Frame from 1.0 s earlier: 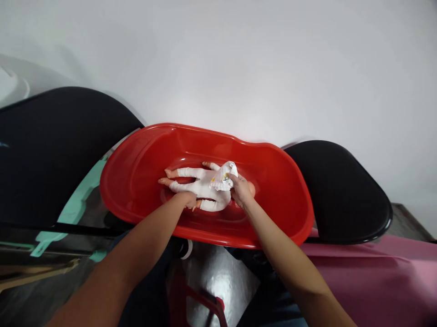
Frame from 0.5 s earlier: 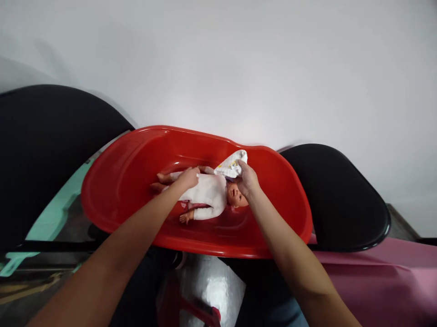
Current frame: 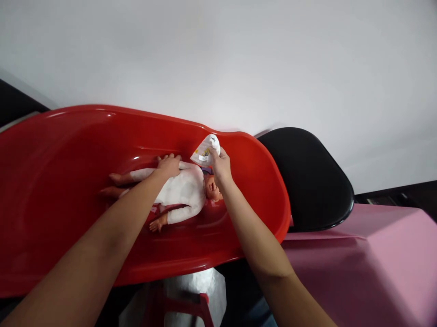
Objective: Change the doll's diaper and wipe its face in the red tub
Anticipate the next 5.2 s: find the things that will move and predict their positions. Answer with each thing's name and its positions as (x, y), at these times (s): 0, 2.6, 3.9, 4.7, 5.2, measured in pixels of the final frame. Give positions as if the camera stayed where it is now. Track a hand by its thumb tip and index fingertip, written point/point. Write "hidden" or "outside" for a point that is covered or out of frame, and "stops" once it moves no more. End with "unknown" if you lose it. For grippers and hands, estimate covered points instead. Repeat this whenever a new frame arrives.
baby doll with white body: (179, 191) (175, 199) stops
white patterned washcloth: (206, 152) hidden (180, 168) (174, 169) (187, 168)
left hand: (180, 166)/(178, 159) (170, 171)/(176, 165) (172, 166)/(172, 159) (168, 170)/(171, 169) (171, 167)/(174, 166)

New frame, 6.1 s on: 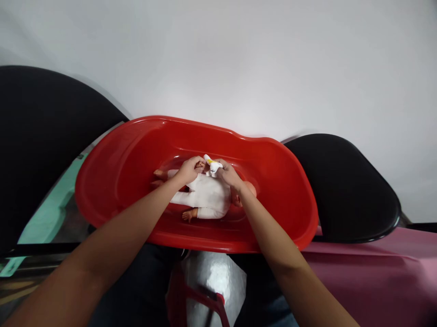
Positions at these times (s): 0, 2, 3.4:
left hand: (202, 167)/(205, 165) (201, 157)/(197, 158) (203, 163)/(201, 159)
right hand: (216, 169)/(213, 167) (210, 173)/(205, 162) (213, 170)/(209, 169)

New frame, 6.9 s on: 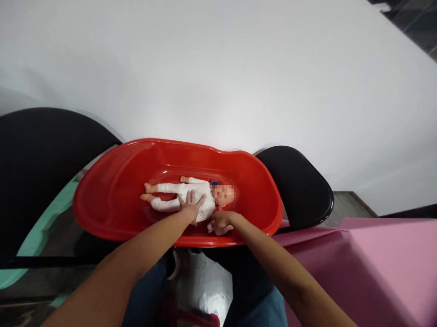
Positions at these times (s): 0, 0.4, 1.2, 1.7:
left hand: (194, 227)/(204, 195) (192, 211)/(204, 190) (193, 198)/(205, 186) (196, 195)/(207, 185)
right hand: (217, 231)/(212, 229) (223, 184)/(220, 184) unknown

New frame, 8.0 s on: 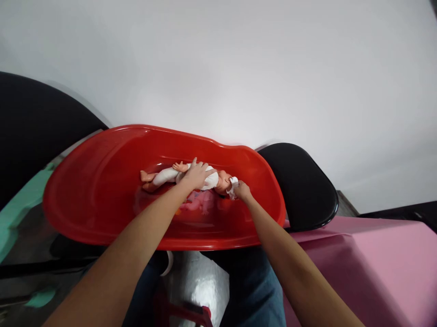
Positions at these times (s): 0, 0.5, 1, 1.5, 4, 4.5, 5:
white patterned washcloth: (225, 193) (223, 184) (227, 191) (223, 184) hidden (219, 194) (213, 188)

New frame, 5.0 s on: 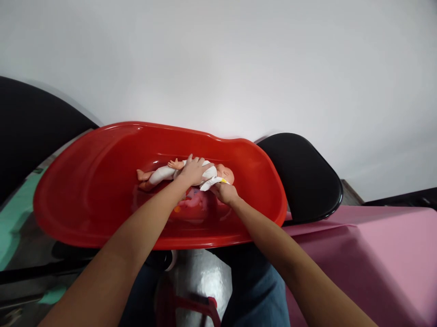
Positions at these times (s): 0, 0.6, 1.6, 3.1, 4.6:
white patterned washcloth: (213, 183) (209, 180) (215, 185) (218, 176) (201, 176)
left hand: (208, 177)/(212, 164) (208, 177)/(212, 164) (207, 177)/(213, 164) (204, 174)/(213, 159) (200, 168)/(208, 158)
right hand: (211, 187)/(212, 184) (217, 187)/(213, 183) (220, 183)/(219, 179) (220, 183)/(223, 174) (203, 180)/(205, 174)

